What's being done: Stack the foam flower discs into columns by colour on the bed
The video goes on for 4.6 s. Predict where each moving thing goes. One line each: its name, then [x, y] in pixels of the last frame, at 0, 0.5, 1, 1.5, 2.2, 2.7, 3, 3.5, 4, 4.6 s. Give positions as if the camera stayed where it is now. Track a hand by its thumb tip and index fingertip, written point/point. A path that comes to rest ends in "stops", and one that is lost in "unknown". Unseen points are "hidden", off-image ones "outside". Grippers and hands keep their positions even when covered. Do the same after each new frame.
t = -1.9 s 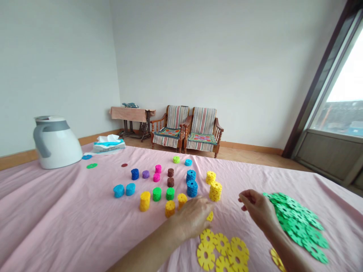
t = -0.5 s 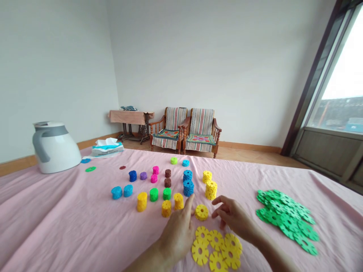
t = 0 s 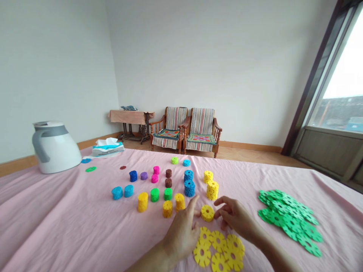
yellow flower disc: [218, 241] [218, 240] [216, 205] [209, 209] hidden hidden hidden hidden hidden hidden
yellow flower disc: [235, 245] [235, 245] [235, 245] [235, 245] [234, 242] [220, 215] [208, 209] hidden hidden hidden
yellow flower disc: [233, 257] [233, 257] [233, 257] [233, 257] [233, 257] [233, 257] [233, 257] [233, 257] [231, 262] [208, 207]
left hand: [193, 227]/[200, 197] [200, 220]/[205, 204] [209, 221]/[210, 209] [210, 223]/[210, 209] [210, 221]/[212, 208] stops
right hand: [221, 214]/[215, 207] [227, 253]/[218, 235] [219, 203]/[222, 207] [212, 206]/[215, 209] [243, 249]/[234, 236] [221, 212]/[225, 214] [211, 206]/[215, 207] [214, 202]/[217, 208] outside/[230, 254] [211, 203]/[217, 208]

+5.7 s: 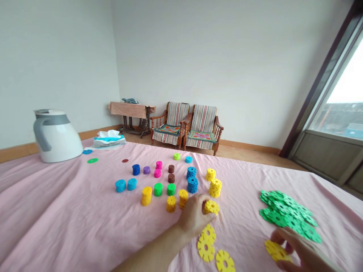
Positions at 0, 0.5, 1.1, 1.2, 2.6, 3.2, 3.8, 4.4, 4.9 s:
yellow flower disc: hidden [230, 206] [209, 206] hidden hidden hidden hidden hidden hidden
yellow flower disc: hidden [230, 220] [230, 220] [230, 220] [230, 220] [233, 220] [212, 205] [212, 206] hidden
left hand: [212, 217]/[215, 206] [212, 217]/[213, 204] [209, 218]/[209, 207] [208, 217]/[209, 207] [207, 220]/[214, 198] [215, 219]/[215, 199] [214, 219]/[217, 209] [213, 217]/[217, 208] [212, 216]/[209, 205]

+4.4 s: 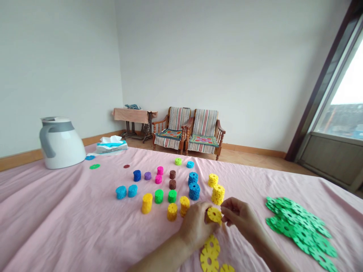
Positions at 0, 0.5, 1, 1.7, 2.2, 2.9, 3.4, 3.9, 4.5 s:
yellow flower disc: [212, 246] [212, 246] [212, 246] [212, 246] [212, 246] [212, 246] [225, 259] [218, 208] [214, 209]
left hand: [216, 226]/[220, 217] [215, 225]/[212, 213] [213, 227]/[211, 223] [213, 225]/[211, 218] [216, 220]/[214, 220] [203, 203]/[208, 202] [213, 219]/[210, 200] [217, 223]/[217, 207] [218, 222]/[218, 209]
right hand: [221, 208]/[223, 212] [230, 218]/[222, 217] [226, 226]/[222, 226] [228, 221]/[221, 221] [228, 220]/[220, 223] [229, 255]/[210, 242] [243, 266]/[234, 256] [223, 206]/[226, 208] [219, 208]/[222, 211]

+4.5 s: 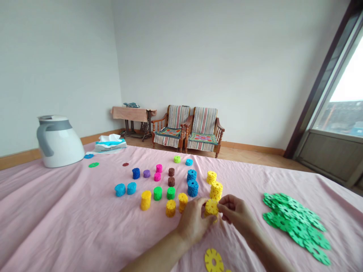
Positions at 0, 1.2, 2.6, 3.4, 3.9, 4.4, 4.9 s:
yellow flower disc: [214, 261] [214, 261] [215, 204] [212, 207] hidden hidden hidden
yellow flower disc: [228, 270] hidden hidden hidden hidden hidden [217, 205]
right hand: [217, 204]/[220, 207] [228, 271]/[213, 253] [222, 200]/[224, 205] [217, 202]/[219, 206] [231, 246]/[227, 242] unknown

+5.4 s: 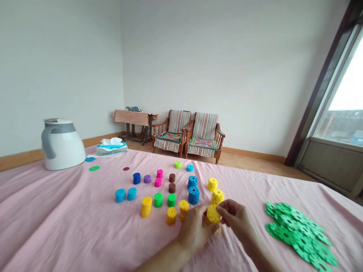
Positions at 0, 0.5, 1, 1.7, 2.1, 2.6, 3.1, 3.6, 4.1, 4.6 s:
left hand: [218, 227]/[219, 216] [216, 228]/[216, 212] [208, 231]/[207, 204] [207, 229]/[207, 203] [205, 228]/[208, 203] [204, 228]/[209, 203] [202, 225]/[206, 201] [201, 224]/[206, 200] [203, 223]/[206, 202] [205, 224]/[212, 212]
right hand: [216, 206]/[218, 212] [226, 214]/[222, 212] [221, 230]/[216, 212] [219, 230]/[216, 213] [220, 229]/[216, 213] [219, 228]/[216, 212] [217, 224]/[215, 210] [217, 224]/[214, 220] [218, 223]/[214, 217] [223, 228]/[215, 222]

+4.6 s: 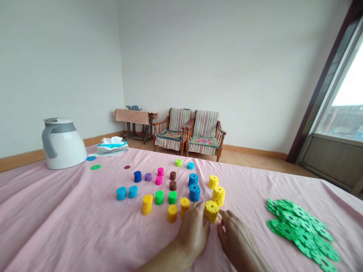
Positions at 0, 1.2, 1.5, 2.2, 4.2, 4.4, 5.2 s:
left hand: [205, 221]/[213, 209] [200, 220]/[208, 211] [199, 226]/[209, 219] outside [181, 219]/[193, 215] [182, 219]/[193, 216] [183, 217]/[195, 208]
right hand: [224, 224]/[216, 219] [226, 222]/[217, 222] [229, 221]/[222, 220] [230, 218]/[227, 222] [247, 257]/[240, 246] stops

